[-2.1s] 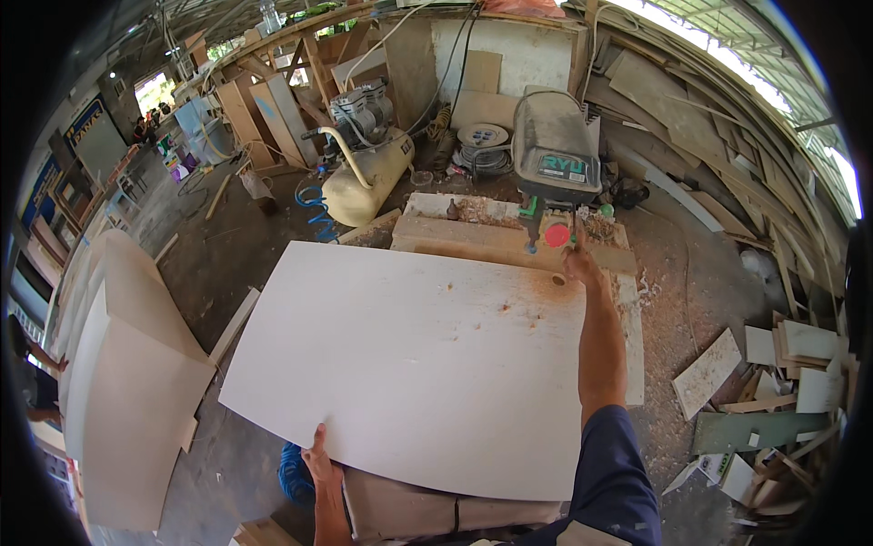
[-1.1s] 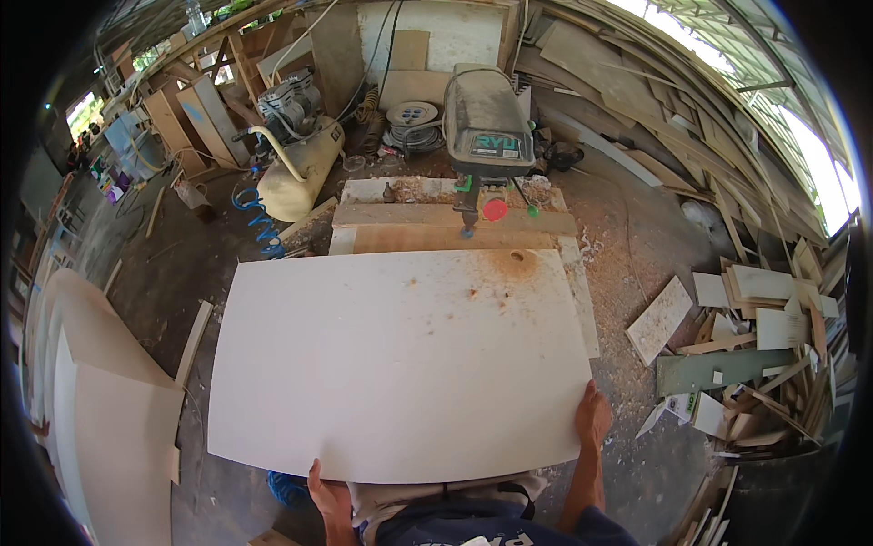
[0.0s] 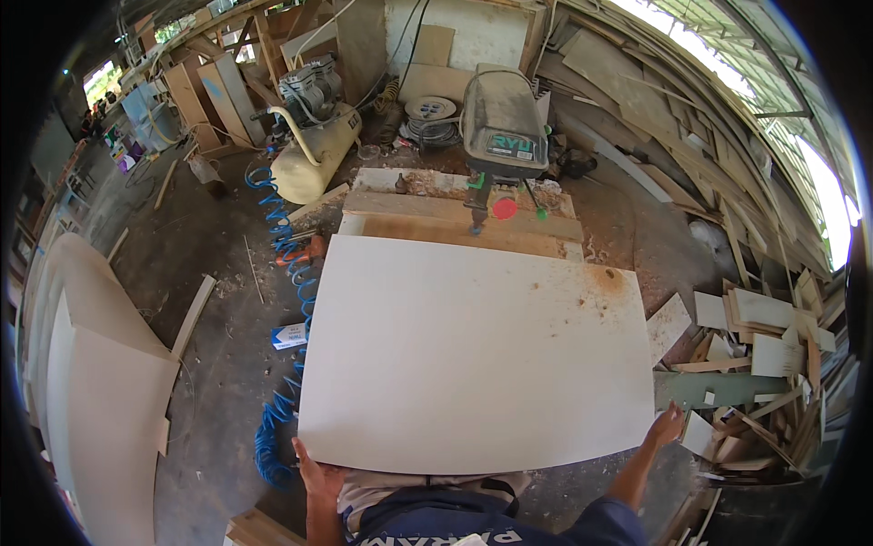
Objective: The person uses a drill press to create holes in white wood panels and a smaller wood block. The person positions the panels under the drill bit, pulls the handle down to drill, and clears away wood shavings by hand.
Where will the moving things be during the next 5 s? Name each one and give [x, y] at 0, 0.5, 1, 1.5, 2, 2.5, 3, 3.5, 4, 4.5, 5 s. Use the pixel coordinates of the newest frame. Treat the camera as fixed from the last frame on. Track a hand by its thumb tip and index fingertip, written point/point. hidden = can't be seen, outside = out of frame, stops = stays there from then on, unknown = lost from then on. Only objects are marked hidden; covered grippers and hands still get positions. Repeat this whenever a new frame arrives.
large white wood panel: [480, 351] [488, 356] [527, 355] [546, 348] [558, 334] [553, 347] [554, 346] [545, 339] [541, 334] [547, 328] [548, 321]
left hand: [292, 438]/[322, 426] [279, 420]/[290, 424] [369, 399]/[360, 376] [435, 345]/[416, 317] [458, 323]/[428, 292] [449, 331]/[420, 305] [447, 320]/[419, 292] [448, 316]/[417, 290] [451, 314]/[420, 288] [452, 303]/[422, 279] [451, 294]/[423, 273]
right hand: [675, 401]/[677, 409] [585, 449]/[576, 435] [627, 449]/[620, 435] [640, 434]/[634, 425] [649, 422]/[642, 411] [642, 434]/[636, 427] [662, 354]/[673, 343] [549, 164]/[541, 139] [534, 193]/[534, 193] [539, 215]/[535, 208] [540, 219]/[538, 206]

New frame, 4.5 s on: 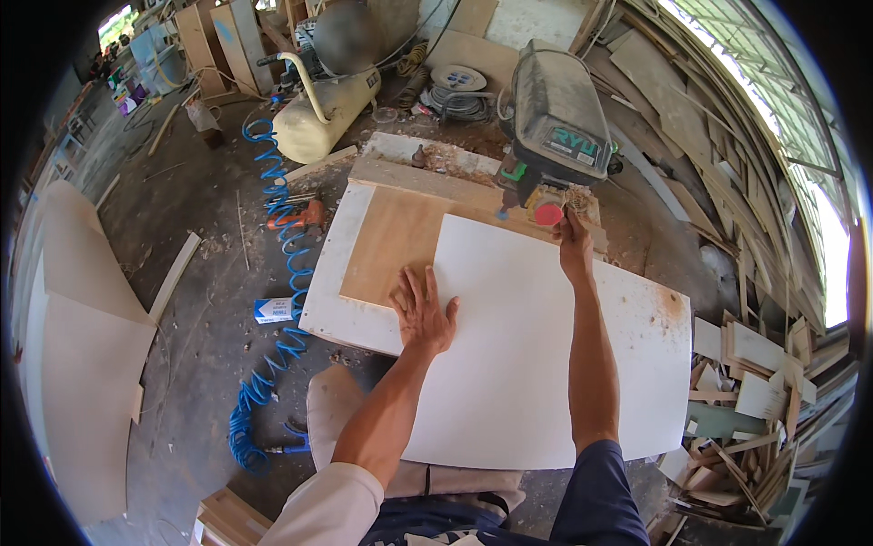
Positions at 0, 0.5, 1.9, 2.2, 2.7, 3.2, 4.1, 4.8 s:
large white wood panel: [554, 343] [555, 334] hidden hidden hidden [542, 322] [542, 323] hidden

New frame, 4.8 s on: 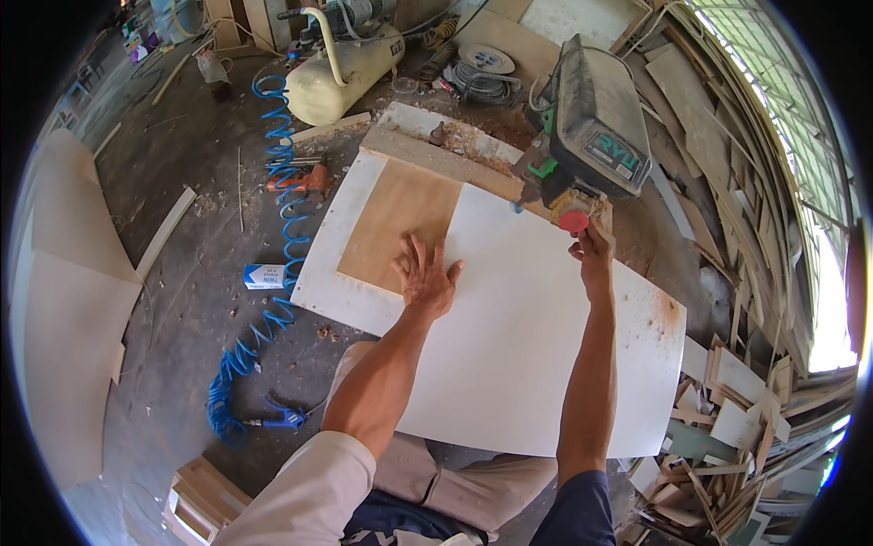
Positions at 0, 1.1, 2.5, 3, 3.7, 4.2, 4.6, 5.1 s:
drill press feed handle with green knobs: [593, 231] [603, 237] [614, 218] [622, 217] stops
right hand: [580, 232]/[577, 218] [644, 181]/[630, 168] [653, 167]/[640, 152] [653, 169]/[642, 160] [650, 172]/[640, 165] stops

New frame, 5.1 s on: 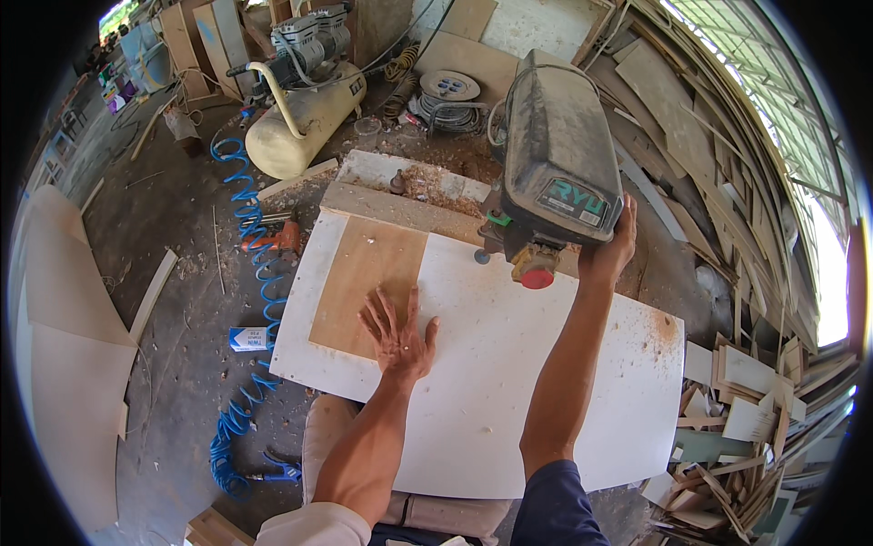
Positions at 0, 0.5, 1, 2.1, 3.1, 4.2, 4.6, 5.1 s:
drill press feed handle with green knobs: [600, 250] [601, 249] [600, 250] [600, 248] [595, 252] [576, 273] [570, 280] [582, 282]
right hand: [630, 201]/[616, 193] [628, 205]/[616, 191] [630, 203]/[616, 193] [630, 206]/[616, 194] [628, 221]/[613, 210] [611, 180]/[593, 167] [611, 309]/[592, 320] [572, 277]/[568, 274]

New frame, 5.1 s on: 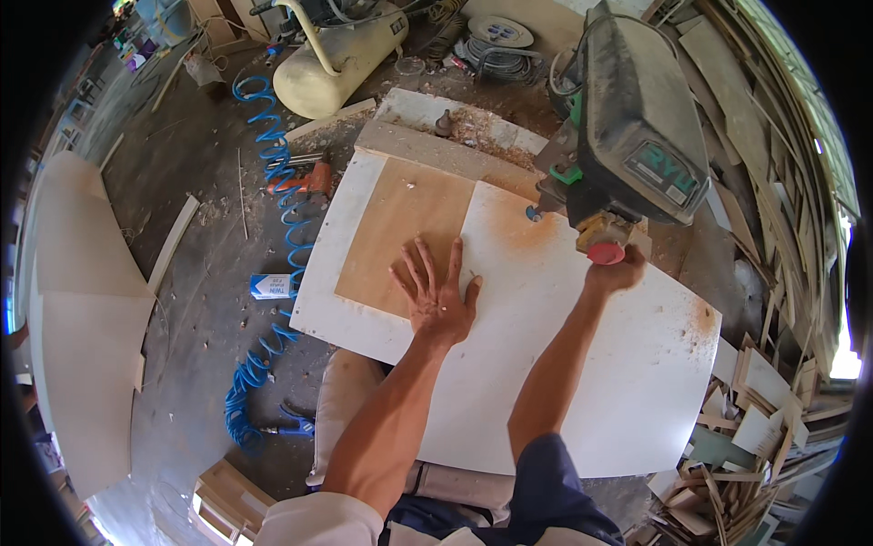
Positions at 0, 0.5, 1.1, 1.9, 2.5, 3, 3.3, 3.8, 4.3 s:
drill press feed handle with green knobs: [629, 255] [637, 241] [692, 217] [663, 231] stops
right hand: [619, 248]/[615, 244] [664, 235]/[654, 220] [698, 147]/[679, 138] [700, 184]/[682, 167] [702, 189]/[678, 174] [701, 192]/[676, 177] [701, 194]/[678, 179] [699, 199]/[677, 180] [696, 202]/[676, 182]

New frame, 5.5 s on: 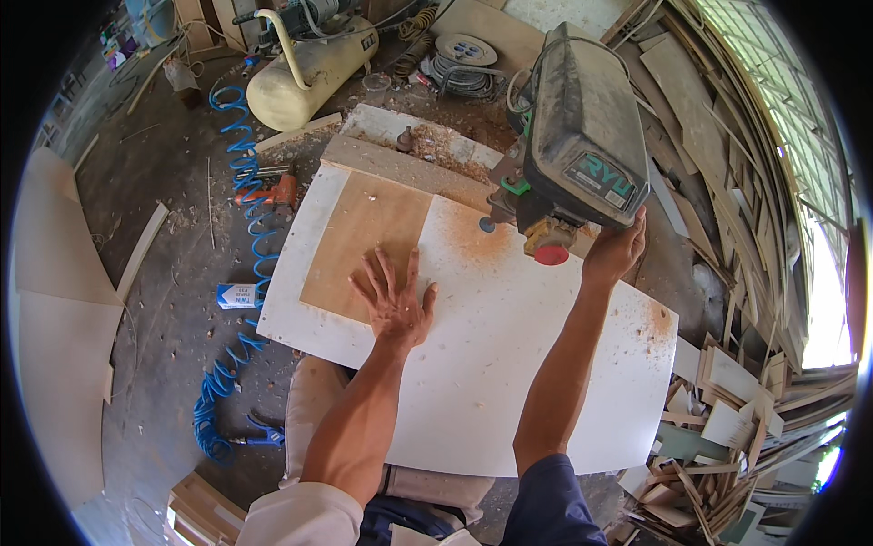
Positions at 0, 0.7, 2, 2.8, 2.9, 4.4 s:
drill press feed handle with green knobs: [611, 238] [610, 237] [604, 239] [601, 241] [601, 241] [594, 243]
right hand: [645, 212]/[626, 196] [642, 215]/[624, 201] [634, 227]/[613, 228] [628, 232]/[606, 243] [628, 233]/[605, 243] [619, 242]/[595, 248]

